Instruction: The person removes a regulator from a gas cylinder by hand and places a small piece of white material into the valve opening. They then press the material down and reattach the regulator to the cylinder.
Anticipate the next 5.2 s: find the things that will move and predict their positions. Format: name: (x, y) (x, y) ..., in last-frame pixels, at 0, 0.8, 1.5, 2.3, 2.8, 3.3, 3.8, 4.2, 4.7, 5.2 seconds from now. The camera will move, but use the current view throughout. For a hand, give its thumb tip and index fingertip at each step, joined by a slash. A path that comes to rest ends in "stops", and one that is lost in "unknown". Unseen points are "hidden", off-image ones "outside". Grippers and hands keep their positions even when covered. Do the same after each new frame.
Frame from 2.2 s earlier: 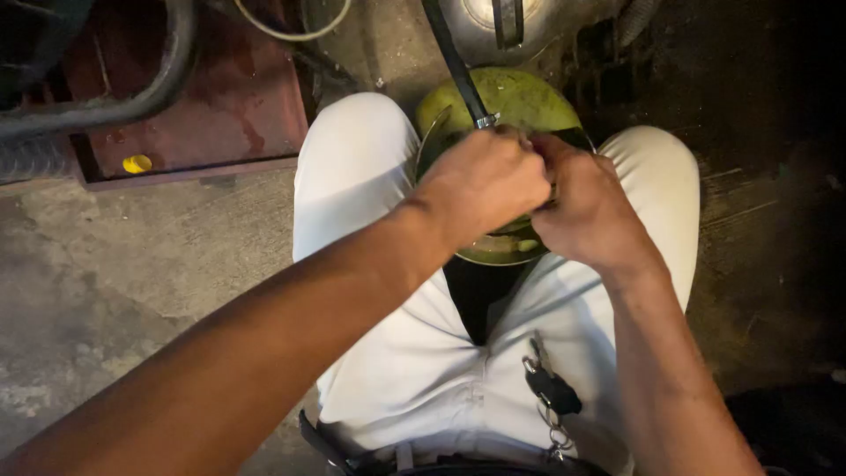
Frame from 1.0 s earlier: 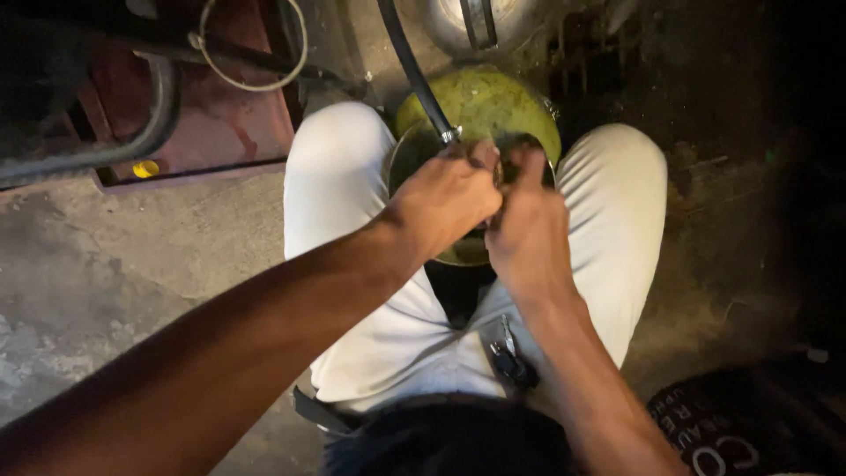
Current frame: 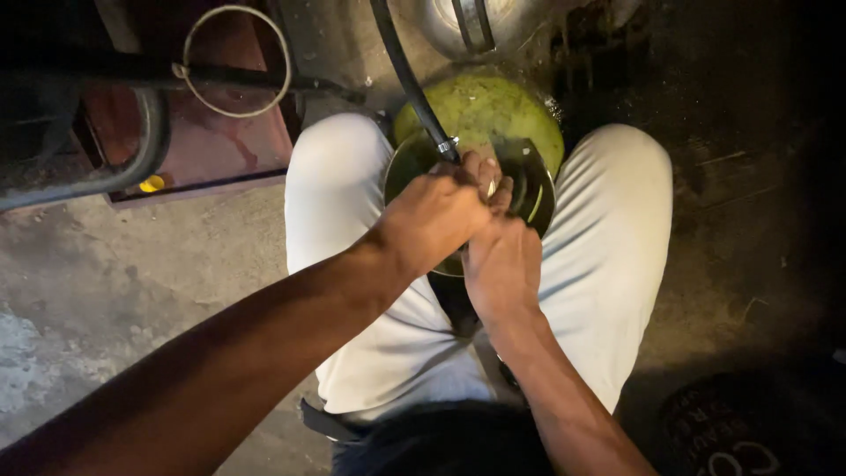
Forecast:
gas regulator with black hose: (471, 182) (462, 162) (461, 162) (458, 154) (456, 155) (462, 163) (463, 160) (462, 161) (473, 177) (463, 186)
left hand: (472, 208)/(492, 186) (462, 179)/(472, 163) (471, 178)/(476, 168) (467, 168)/(475, 168) (468, 180)/(480, 175) (471, 193)/(484, 181) (461, 203)/(475, 184) (473, 194)/(478, 196) (472, 183)/(480, 182) (464, 227)/(469, 148)
right hand: (472, 231)/(482, 165) (586, 149)/(613, 96) (579, 103)/(555, 86) (514, 168)/(515, 132) (474, 204)/(497, 158) (483, 198)/(484, 169) (490, 221)/(501, 176) (487, 211)/(499, 196) (483, 219)/(501, 193) (480, 219)/(502, 152)

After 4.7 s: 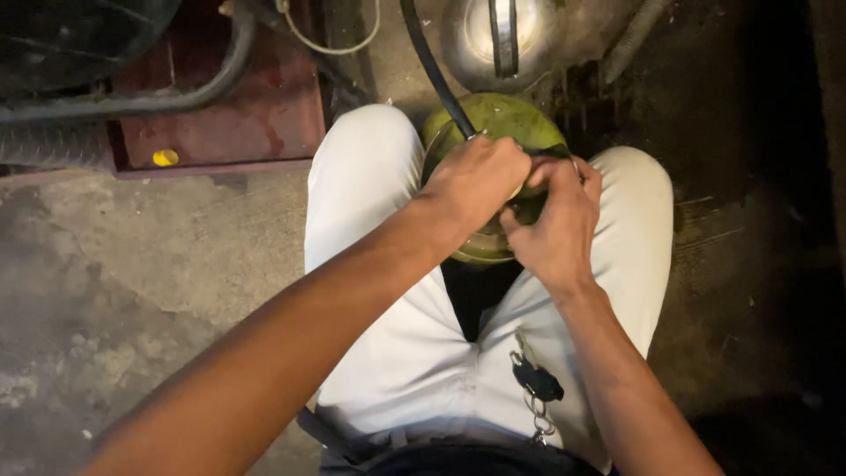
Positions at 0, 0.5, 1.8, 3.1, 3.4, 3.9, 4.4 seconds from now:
gas regulator with black hose: (500, 172) (500, 171) (463, 195) (456, 190) (462, 182) (458, 194) (462, 187)
steel kettle with black handle: (502, 37) (502, 37) (502, 37) (502, 37) (502, 37) (523, 17) (602, 16)
left hand: (499, 177)/(505, 177) (496, 211)/(511, 137) (466, 224)/(467, 178) (439, 235)/(463, 178) (447, 227)/(470, 168) (443, 239)/(466, 183) (450, 236)/(471, 179)
right hand: (508, 209)/(533, 182) (506, 208)/(540, 144) (533, 201)/(541, 140) (540, 212)/(516, 168) (532, 197)/(527, 166) outside outside

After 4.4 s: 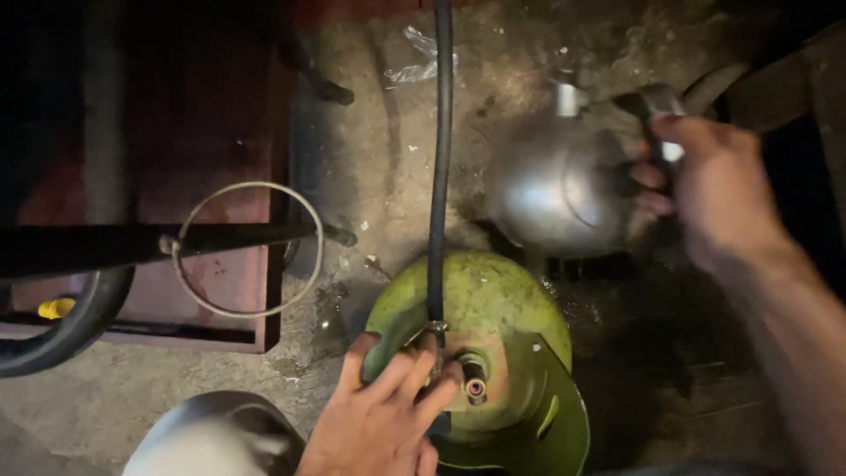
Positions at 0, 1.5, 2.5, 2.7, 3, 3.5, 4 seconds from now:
gas regulator with black hose: (436, 383) (424, 380) (433, 374) (429, 375) (421, 371) (413, 358) (442, 368)
steel kettle with black handle: (568, 182) (660, 351) (644, 374) (639, 381) (630, 393) stops
left hand: (425, 447)/(445, 376) (417, 449)/(439, 364) (435, 437)/(449, 373) (432, 432)/(451, 370) (431, 435)/(445, 367) (445, 422)/(436, 341) (440, 438)/(466, 375)
right hand: (663, 126)/(645, 137) (696, 367)/(714, 398) (480, 126)/(477, 123) (482, 127)/(483, 127) (490, 146)/(502, 150) (578, 222)/(563, 201) (554, 354)/(552, 343)

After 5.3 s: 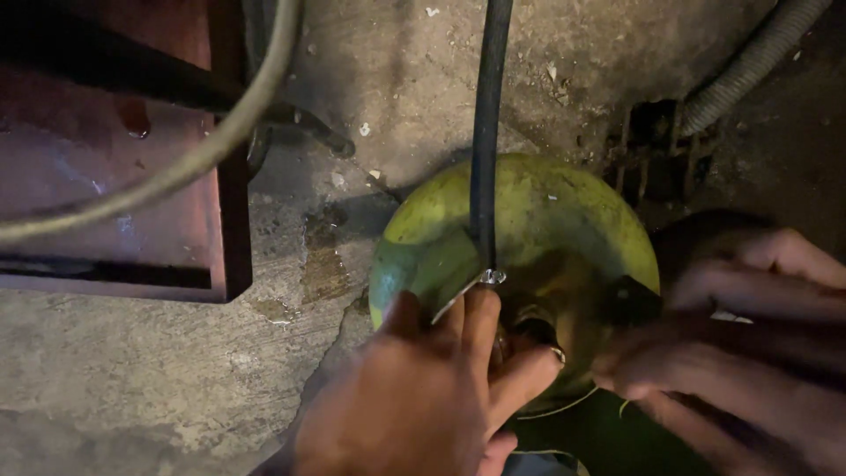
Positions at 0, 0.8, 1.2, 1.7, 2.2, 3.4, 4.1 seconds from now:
gas regulator with black hose: (489, 337) (495, 337) (489, 331) (489, 320) (492, 326) (500, 318) (491, 313)
left hand: (512, 449)/(544, 359) (500, 448)/(520, 355) (503, 439)/(521, 350) (497, 431)/(544, 342) (502, 419)/(551, 349) (507, 416)/(565, 328) (497, 417)/(488, 330)
right hand: (618, 411)/(622, 381) (596, 408)/(635, 400) (598, 412)/(683, 429) (596, 407)/(655, 422) (609, 405)/(707, 422) (605, 385)/(694, 393) (656, 362)/(745, 378)

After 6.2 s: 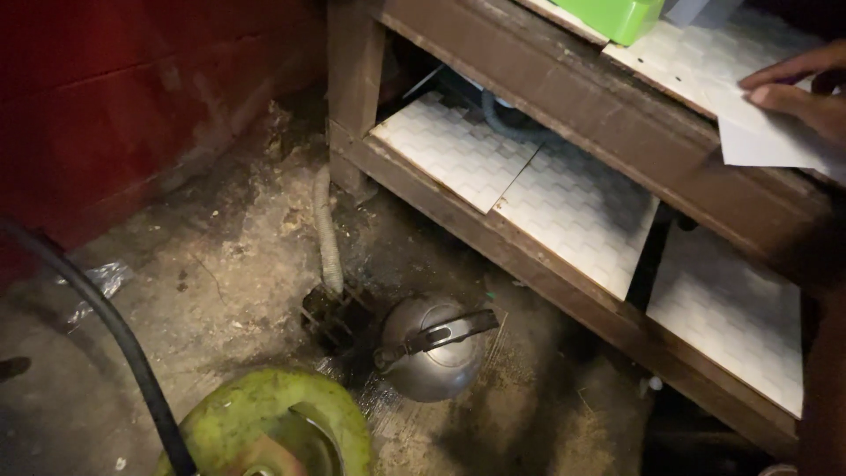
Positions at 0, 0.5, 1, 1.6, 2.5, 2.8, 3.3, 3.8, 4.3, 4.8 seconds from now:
small piece of white paper: hidden hidden hidden (245, 470) (254, 467) (257, 466) (249, 457) (252, 457) (247, 452) (240, 445)

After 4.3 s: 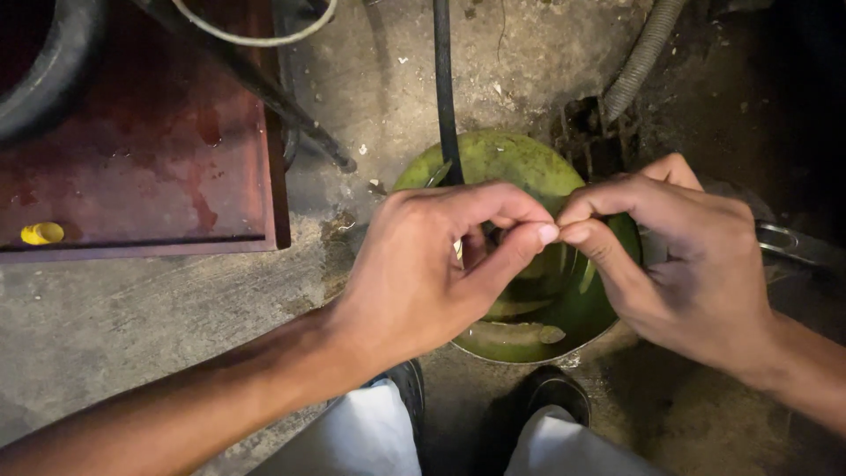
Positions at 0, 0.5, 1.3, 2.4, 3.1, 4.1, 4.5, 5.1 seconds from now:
gas regulator with black hose: (463, 251) (471, 249) (463, 248) (470, 246) (458, 234) (465, 234) (467, 234) (475, 241)
small piece of white paper: (556, 227) (557, 216) (563, 231) (563, 228) (548, 227) (521, 245) (512, 251) hidden
left hand: (540, 237)/(551, 229) (541, 227)/(548, 235) (551, 247)/(559, 238) (541, 242)/(551, 235) (522, 237)/(531, 218) (507, 276)/(493, 256) (496, 290)/(473, 270) (490, 291)/(467, 267)
right hand: (565, 236)/(567, 217) (564, 223)/(554, 224) (573, 236)/(583, 220) (571, 248)/(579, 218) (553, 241)/(566, 225) (557, 242)/(544, 234) (559, 257)/(538, 241) (547, 254)/(537, 237)

